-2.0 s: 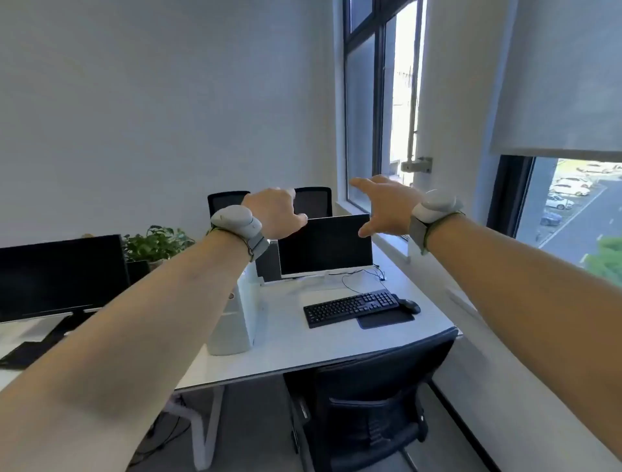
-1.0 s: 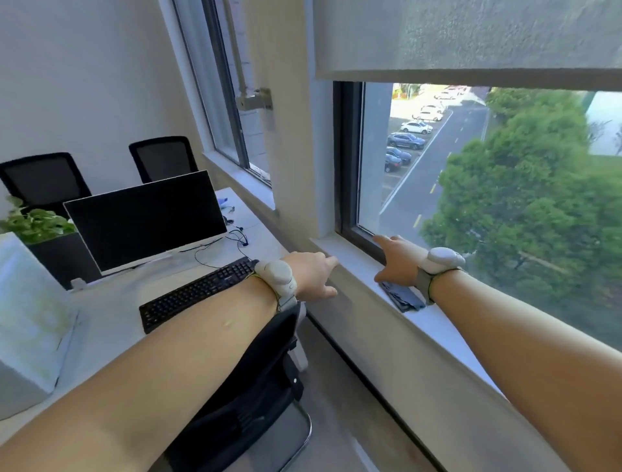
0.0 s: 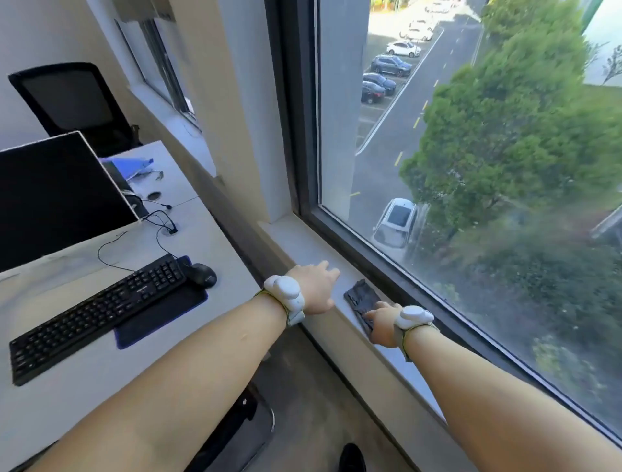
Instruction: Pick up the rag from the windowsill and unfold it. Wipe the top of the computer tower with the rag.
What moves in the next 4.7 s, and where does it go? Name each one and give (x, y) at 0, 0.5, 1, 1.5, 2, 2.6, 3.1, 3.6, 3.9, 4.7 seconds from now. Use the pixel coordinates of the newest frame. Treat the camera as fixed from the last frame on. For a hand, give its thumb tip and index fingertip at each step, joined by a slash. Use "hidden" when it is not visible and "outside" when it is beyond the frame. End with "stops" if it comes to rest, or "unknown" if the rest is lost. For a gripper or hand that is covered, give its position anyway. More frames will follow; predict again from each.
dark grey rag: (364, 306) (369, 308) (318, 302) (146, 325) outside outside outside outside outside outside
left hand: (329, 297)/(328, 281) (338, 283)/(335, 268) (305, 273)/(303, 269) (84, 300)/(76, 312) outside unknown
right hand: (373, 333)/(365, 318) (384, 319)/(393, 317) (312, 264)/(313, 262) (100, 280)/(83, 287) outside outside outside outside outside outside

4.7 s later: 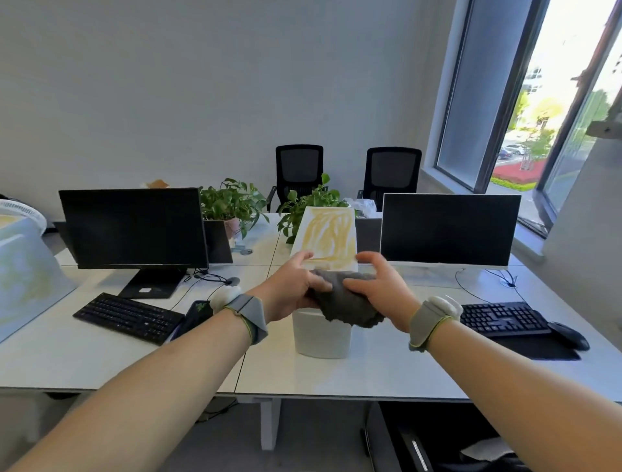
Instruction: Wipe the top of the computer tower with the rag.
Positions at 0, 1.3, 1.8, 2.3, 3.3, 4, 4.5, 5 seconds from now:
dark grey rag: (342, 298) (351, 253) (335, 264) (336, 264) (347, 265) (329, 258) (322, 258) (322, 270)
left hand: (326, 289)/(322, 261) (321, 265)/(295, 265) (321, 269)/(295, 255) (320, 269)/(296, 253) (315, 271)/(294, 252) (304, 271)/(284, 256) stops
right hand: (341, 281)/(354, 260) (357, 250)/(356, 253) (326, 264)/(330, 265) (339, 263)/(331, 265) (348, 261)/(343, 268) (334, 254)/(327, 261) (325, 254)/(319, 261) (317, 255)/(312, 262)

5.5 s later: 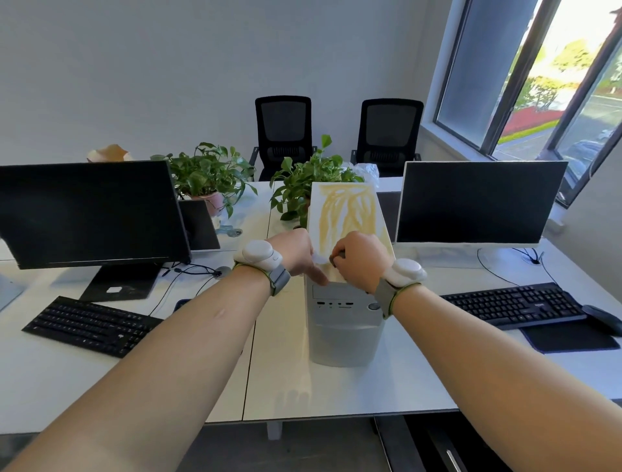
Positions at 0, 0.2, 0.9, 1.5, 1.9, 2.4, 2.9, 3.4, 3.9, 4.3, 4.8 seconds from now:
dark grey rag: (337, 258) (333, 259) (323, 266) (322, 268) (353, 263) (385, 267) (399, 295) (387, 257) (379, 257) (374, 255) (363, 263)
left hand: (330, 283)/(301, 266) (328, 281)/(301, 261) (314, 284)/(310, 265) (313, 284)/(309, 266) (330, 279)/(305, 266) (341, 286)/(314, 261) (356, 277)/(320, 263) (358, 279)/(315, 267) (347, 276)/(314, 259) stops
right hand: (340, 258)/(332, 265) (334, 259)/(327, 265) (324, 265)/(315, 271) (328, 267)/(313, 270) (361, 263)/(343, 265) (388, 269)/(378, 271) (394, 269)/(389, 275) (395, 259)/(382, 263) (377, 254)/(377, 261) (379, 254)/(378, 263) (369, 254)/(370, 261)

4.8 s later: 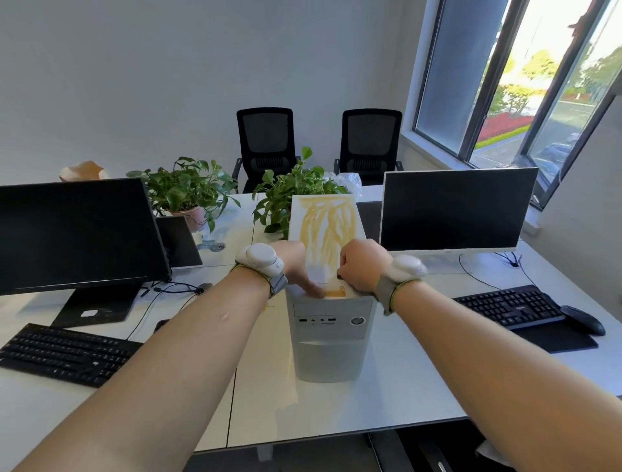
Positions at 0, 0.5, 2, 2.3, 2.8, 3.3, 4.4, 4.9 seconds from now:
dark grey rag: (343, 277) (353, 277) (347, 267) (325, 272) (294, 280) (355, 297) (380, 295) (376, 273)
left hand: (326, 295)/(293, 273) (325, 293)/(290, 272) (323, 292)/(286, 289) (302, 297)/(286, 267) (287, 291)/(277, 282) (303, 297)/(278, 273) (320, 291)/(290, 275) (319, 291)/(287, 273)
right hand: (348, 268)/(350, 275) (357, 267)/(360, 275) (348, 271)/(352, 266) (338, 272)/(328, 272) (302, 282)/(301, 289) (352, 276)/(346, 289) (372, 277)/(369, 285) (374, 250)/(368, 259)

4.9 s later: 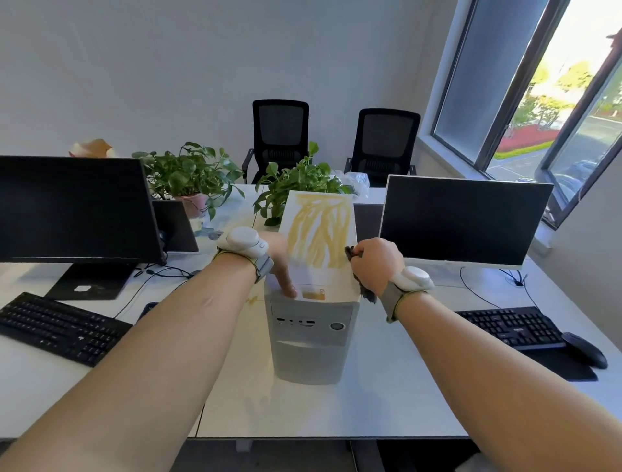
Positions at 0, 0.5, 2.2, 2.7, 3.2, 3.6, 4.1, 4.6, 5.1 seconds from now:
dark grey rag: (361, 280) (357, 281) (358, 283) (336, 270) (335, 259) (335, 268) (349, 274) (329, 274) (326, 277)
left hand: (298, 292)/(269, 270) (293, 266)/(271, 239) unknown
right hand: (361, 256)/(354, 264) (357, 260)/(350, 269) (350, 265)/(344, 275) (342, 257)/(329, 259) (343, 250)/(332, 253) (336, 250)/(321, 253) (350, 258)/(341, 266) (334, 264)/(327, 272) (333, 269)/(322, 275)

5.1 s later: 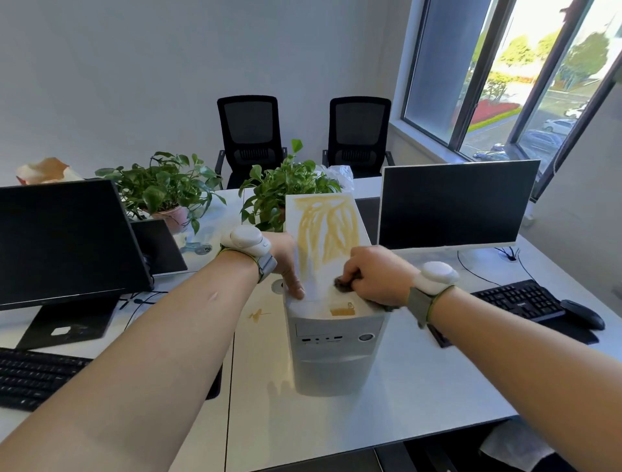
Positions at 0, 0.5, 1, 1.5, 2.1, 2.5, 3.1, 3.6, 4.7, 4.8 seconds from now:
dark grey rag: (350, 288) (331, 289) (330, 300) (317, 300) (326, 294) (308, 287) (309, 307) (297, 295) (375, 275) (380, 268)
left hand: (306, 292)/(283, 256) (306, 292)/(284, 265) (306, 296)/(289, 249) (304, 292)/(282, 253) (303, 291)/(285, 253) (300, 292)/(282, 267) (292, 294)/(281, 254) (261, 281)/(278, 248) (308, 291)/(281, 262) (308, 292)/(279, 266)
right hand: (357, 279)/(345, 287) (337, 282)/(331, 285) (324, 276)/(326, 281) (301, 277)/(304, 284) (311, 275)/(311, 282) (302, 265)/(301, 272) (296, 284)/(297, 292) (288, 269)/(292, 277) (366, 259)/(363, 268) (370, 250)/(366, 260)

